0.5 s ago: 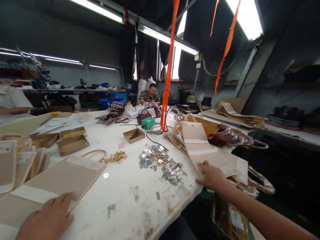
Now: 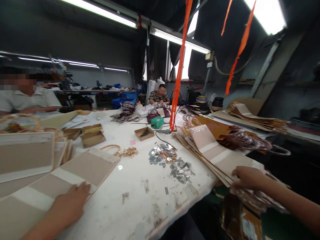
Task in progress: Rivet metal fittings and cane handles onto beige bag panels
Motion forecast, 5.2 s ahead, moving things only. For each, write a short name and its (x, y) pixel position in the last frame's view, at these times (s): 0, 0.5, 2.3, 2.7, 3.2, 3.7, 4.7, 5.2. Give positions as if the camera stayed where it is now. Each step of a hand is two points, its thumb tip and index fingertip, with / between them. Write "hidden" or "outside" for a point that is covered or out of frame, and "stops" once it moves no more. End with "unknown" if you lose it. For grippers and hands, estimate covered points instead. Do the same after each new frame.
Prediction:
beige bag panel with cane handles: (225, 155) (223, 161) stops
beige bag panel with cane handles: (55, 190) outside outside outside outside outside outside outside
left hand: (70, 204)/(87, 190) (40, 207)/(59, 187) (140, 221)/(142, 201) (133, 218)/(133, 203) outside/(128, 224) outside/(127, 223) outside/(124, 234) unknown
right hand: (236, 179)/(234, 177) (149, 210)/(143, 213) outside (135, 238)/(135, 226) outside/(135, 225) (145, 221)/(144, 212) unknown

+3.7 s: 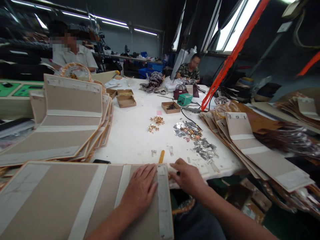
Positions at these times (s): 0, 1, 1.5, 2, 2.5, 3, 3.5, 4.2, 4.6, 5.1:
beige bag panel with cane handles: (90, 201) (84, 216) (83, 221) (81, 226) (79, 219) hidden hidden (90, 186) (92, 183) (88, 191)
left hand: (155, 182)/(157, 167) (155, 191)/(155, 173) unknown

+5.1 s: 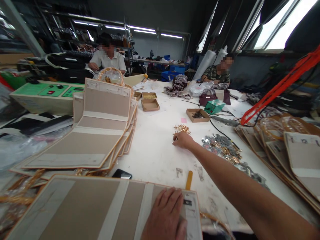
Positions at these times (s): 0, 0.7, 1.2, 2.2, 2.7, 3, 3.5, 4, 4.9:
beige bag panel with cane handles: (110, 212) outside outside outside outside outside outside outside (99, 237)
small square metal washer: (175, 139) outside outside outside outside (194, 239) (193, 231) (195, 229) (195, 237)
left hand: (184, 219)/(184, 195) (188, 222)/(188, 196) (188, 222)/(188, 197) (189, 223)/(188, 197) (187, 221)/(188, 197) (187, 219)/(188, 197) (186, 215)/(187, 194) outside/(194, 222) outside/(197, 239)
right hand: (175, 143)/(174, 141) (199, 239)/outside (196, 237)/(195, 239) (197, 235)/(197, 236) (197, 233)/(202, 229) (198, 232)/(203, 233) (195, 226)/(202, 230) (197, 227)/(203, 231) (198, 231)/(198, 236)

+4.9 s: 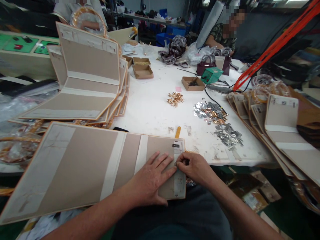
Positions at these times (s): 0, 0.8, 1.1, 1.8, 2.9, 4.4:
left hand: (167, 207)/(178, 166) (166, 203)/(178, 170) (167, 201)/(178, 170) (170, 198)/(178, 170) (170, 197)/(177, 170) (164, 205)/(179, 170)
right hand: (179, 164)/(179, 166) (180, 163)/(180, 166) (181, 163)/(180, 165) (181, 162)/(180, 165) (180, 163)/(179, 165) (203, 127)/(203, 141)

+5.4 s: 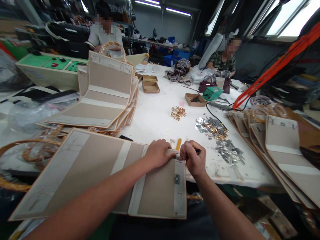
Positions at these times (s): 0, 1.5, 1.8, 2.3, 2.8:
dark-handled pressing tool: hidden (204, 170) (196, 171) (191, 176) (193, 171)
left hand: (176, 153)/(170, 150) (173, 217)/(181, 182) (175, 219)/(182, 183) (173, 220)/(181, 183) (171, 220)/(180, 184)

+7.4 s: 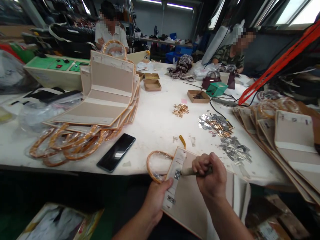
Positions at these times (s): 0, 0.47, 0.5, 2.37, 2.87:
beige bag panel with cane handles: (202, 197) (205, 204) (205, 204) hidden hidden
dark-handled pressing tool: (196, 171) (190, 166) (191, 166) hidden hidden
left hand: (176, 179)/(176, 175) (175, 181)/(176, 176) (175, 181)/(176, 176) outside/(23, 238) unknown
right hand: (212, 154)/(206, 166) (183, 153)/(186, 169) (183, 153)/(185, 169) unknown

